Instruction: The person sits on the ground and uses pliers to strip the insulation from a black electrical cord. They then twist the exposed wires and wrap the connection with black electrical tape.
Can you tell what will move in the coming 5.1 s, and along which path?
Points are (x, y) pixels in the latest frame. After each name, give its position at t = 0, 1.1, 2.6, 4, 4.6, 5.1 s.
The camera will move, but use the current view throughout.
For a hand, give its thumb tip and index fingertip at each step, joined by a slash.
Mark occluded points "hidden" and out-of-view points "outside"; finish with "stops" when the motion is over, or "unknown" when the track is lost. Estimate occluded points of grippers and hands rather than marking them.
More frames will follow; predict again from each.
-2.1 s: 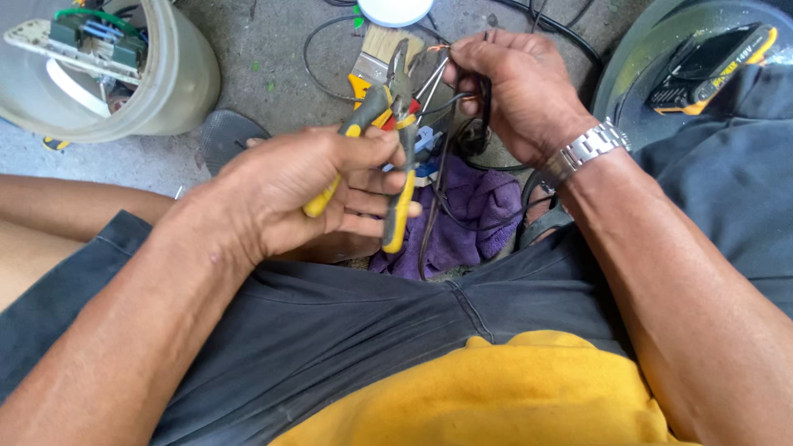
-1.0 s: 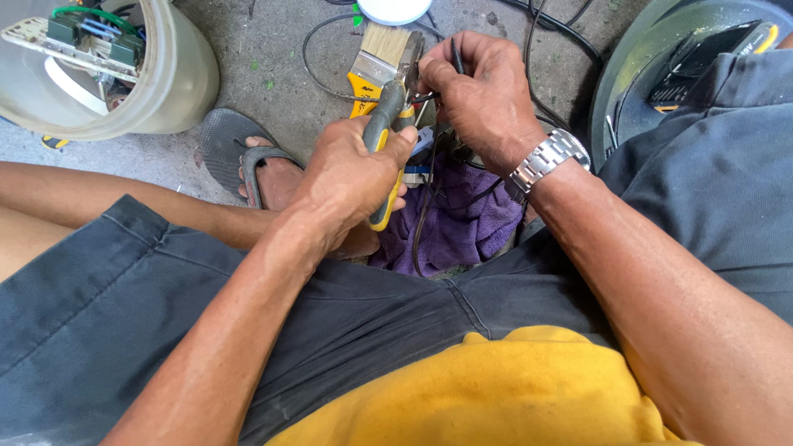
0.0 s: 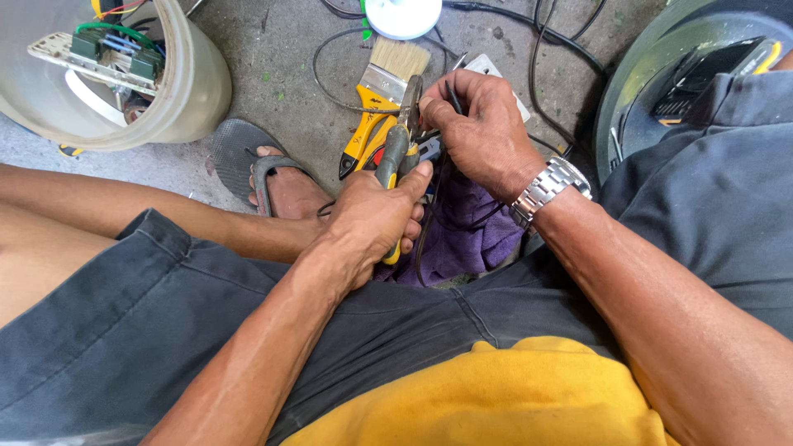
yellow and gray pliers: (396, 151) (401, 139) (398, 148) (335, 91) (390, 69) (396, 64)
black electrical cord: (451, 97) (453, 94) (433, 120) (458, 113) (457, 123) (471, 119)
left hand: (428, 169)/(417, 200) (414, 164)/(410, 171) (406, 195)/(394, 189) (352, 109)/(332, 118) (428, 106)/(402, 98) (434, 109)/(415, 81)
right hand: (426, 102)/(425, 112) (432, 86)/(428, 99) (432, 100)/(434, 124) (450, 77)/(440, 73) (450, 90)/(436, 81) (441, 72)/(444, 89)

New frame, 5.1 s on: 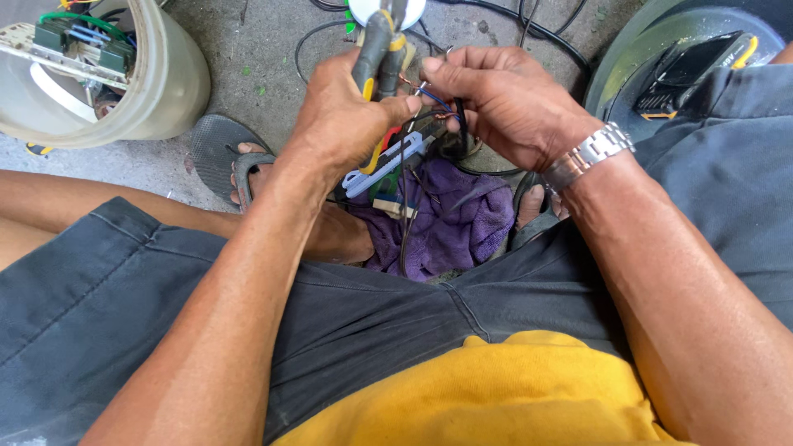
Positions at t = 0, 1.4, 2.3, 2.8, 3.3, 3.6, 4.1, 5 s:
yellow and gray pliers: (380, 56) (368, 48) (314, 58) (294, 99) stops
black electrical cord: (457, 114) (447, 86) (472, 101) (468, 96) (475, 87) (469, 98) (462, 103) (464, 97)
left hand: (420, 103)/(401, 75) (402, 92)/(391, 79) (340, 73)/(337, 75) (314, 128)/(282, 119) (413, 104)/(400, 108) (400, 72)/(405, 77) (410, 77)/(415, 84) (408, 77)/(411, 77)
right hand: (427, 65)/(430, 83) (434, 110)/(431, 106) (465, 72)/(442, 64) (465, 71)/(446, 51) (473, 69)/(455, 46) (465, 77)/(444, 61) (462, 95)/(442, 81) (462, 84)/(445, 72)

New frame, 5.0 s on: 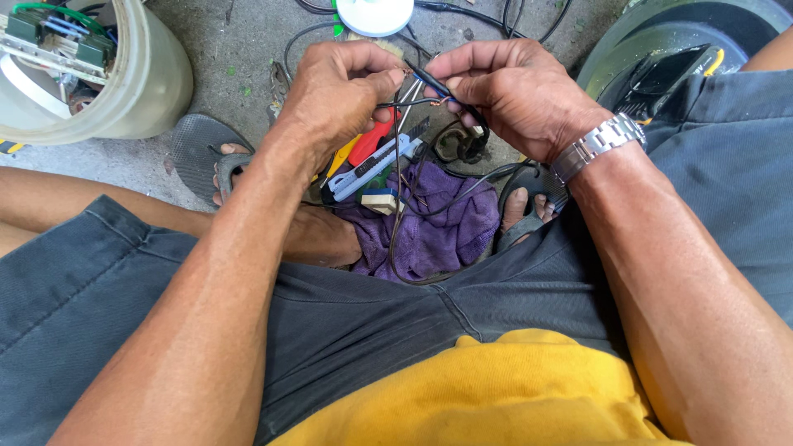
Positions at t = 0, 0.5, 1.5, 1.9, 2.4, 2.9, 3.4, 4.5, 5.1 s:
black electrical cord: (451, 99) (446, 99) (444, 75) (459, 89) (453, 104) (442, 102) (450, 108) (436, 117) (410, 103)
left hand: (397, 79)/(399, 79) (407, 90)/(409, 54) (401, 59)/(399, 66) (401, 45)/(387, 40) (433, 80)/(419, 84) (428, 74)/(411, 80) (431, 78)/(419, 79) (372, 63)/(376, 39) (347, 30)/(335, 14)
right hand: (450, 86)/(433, 75) (450, 92)/(433, 80) (433, 90)/(458, 70) (456, 55)/(441, 61) (448, 53)/(433, 82) (458, 49)/(452, 62) (445, 76)/(451, 79) (456, 76)/(448, 81) (420, 72)/(418, 73)

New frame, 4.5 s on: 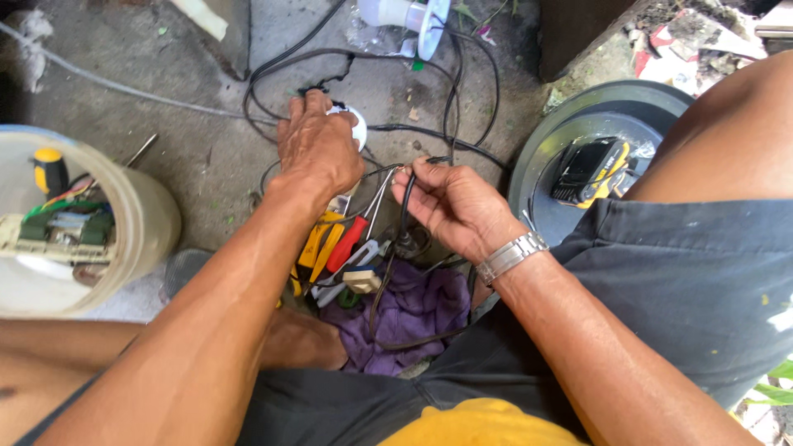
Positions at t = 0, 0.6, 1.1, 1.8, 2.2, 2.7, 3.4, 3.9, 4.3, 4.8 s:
black electrical cord: (408, 196) (383, 190) (398, 182) (424, 141) (417, 150) (420, 152) (433, 151) (436, 149) (437, 150) (418, 136)
black electrical tape strip: (325, 82) (300, 70) (332, 58) (380, 85) (378, 99) (363, 96) (377, 111) (400, 110) (407, 107) (406, 102)
left hand: (350, 150)/(352, 128) (327, 119)/(317, 105) (299, 57)/(313, 52) (338, 76)/(360, 79) (335, 86)/(361, 85) (310, 83)/(336, 81) (324, 139)/(317, 104) (407, 116)/(402, 97) (400, 102)/(395, 104) (388, 103)/(397, 97)
right hand: (422, 161)/(416, 166) (389, 164)/(388, 164) (403, 154)/(405, 154) (419, 77)/(405, 108) (401, 102)/(406, 115) (411, 96)/(408, 109) (436, 84)/(420, 94) (434, 81)/(418, 90) (431, 86)/(417, 89) (439, 80)/(423, 98)

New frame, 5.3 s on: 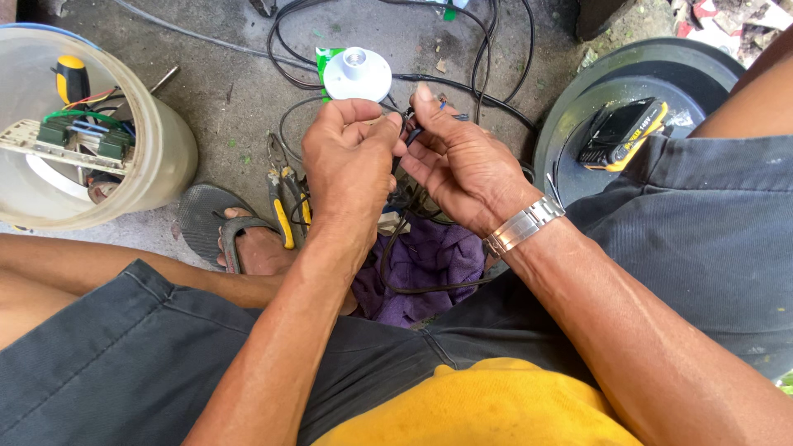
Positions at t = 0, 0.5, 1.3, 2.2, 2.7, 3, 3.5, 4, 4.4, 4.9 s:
black electrical cord: (411, 139) (415, 142) (415, 152) (417, 137) (435, 125) (436, 119) (434, 122) (430, 133) (429, 146) (427, 176)
black electrical tape strip: (405, 121) (405, 126) (410, 127) (415, 109) (409, 110) (399, 118) (430, 82) (422, 91) (411, 106) (387, 155)
left hand: (397, 115)/(380, 109) (397, 126)/(377, 119) (400, 129)/(393, 127) (403, 111)/(398, 84) (379, 161)/(360, 135) (373, 219)/(343, 208) (413, 87)/(408, 68) (411, 100)/(406, 93) (398, 106)/(399, 91) (346, 131)/(336, 145)
right hand: (427, 93)/(416, 113) (421, 113)/(419, 108) (427, 115)/(417, 120) (422, 91)/(416, 101) (455, 71)/(451, 83) (464, 64)/(458, 71) (451, 70)/(446, 73) (438, 85)/(435, 88) (427, 99)/(412, 104) (414, 144)/(416, 146)

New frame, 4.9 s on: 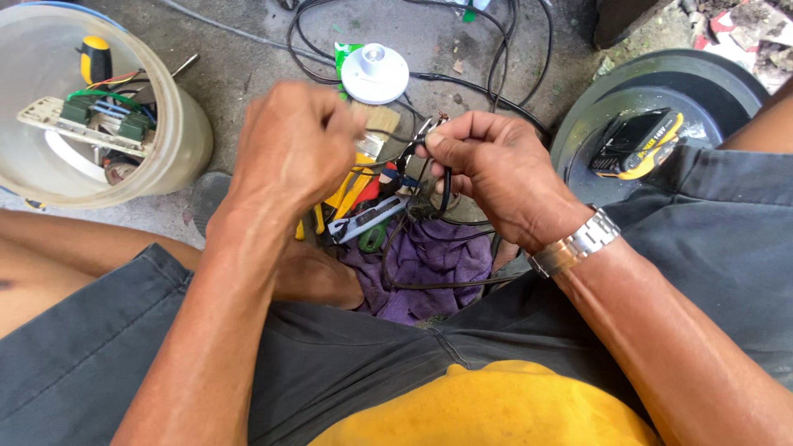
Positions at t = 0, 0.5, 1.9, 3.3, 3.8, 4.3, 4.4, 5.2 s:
black electrical cord: (444, 173) (436, 191) (430, 180) (437, 149) (460, 138) (443, 151) (440, 151) (430, 149)
black electrical tape strip: (406, 151) hidden (416, 121) (392, 101) (450, 114) (442, 112) (442, 111) (418, 111)
left hand: (368, 125)/(356, 138) (429, 133)/(397, 165) (412, 114)/(408, 116) (364, 80)/(391, 91) (328, 181)/(344, 182) (421, 99)/(437, 126) (435, 106)/(438, 132) (416, 121)/(410, 127)
right hand: (434, 141)/(435, 144) (424, 166)/(424, 169) (425, 147)/(428, 129) (442, 114)/(446, 105) (481, 99)/(484, 91) (458, 113)/(459, 104) (454, 114)/(456, 103) (435, 105)/(435, 91)

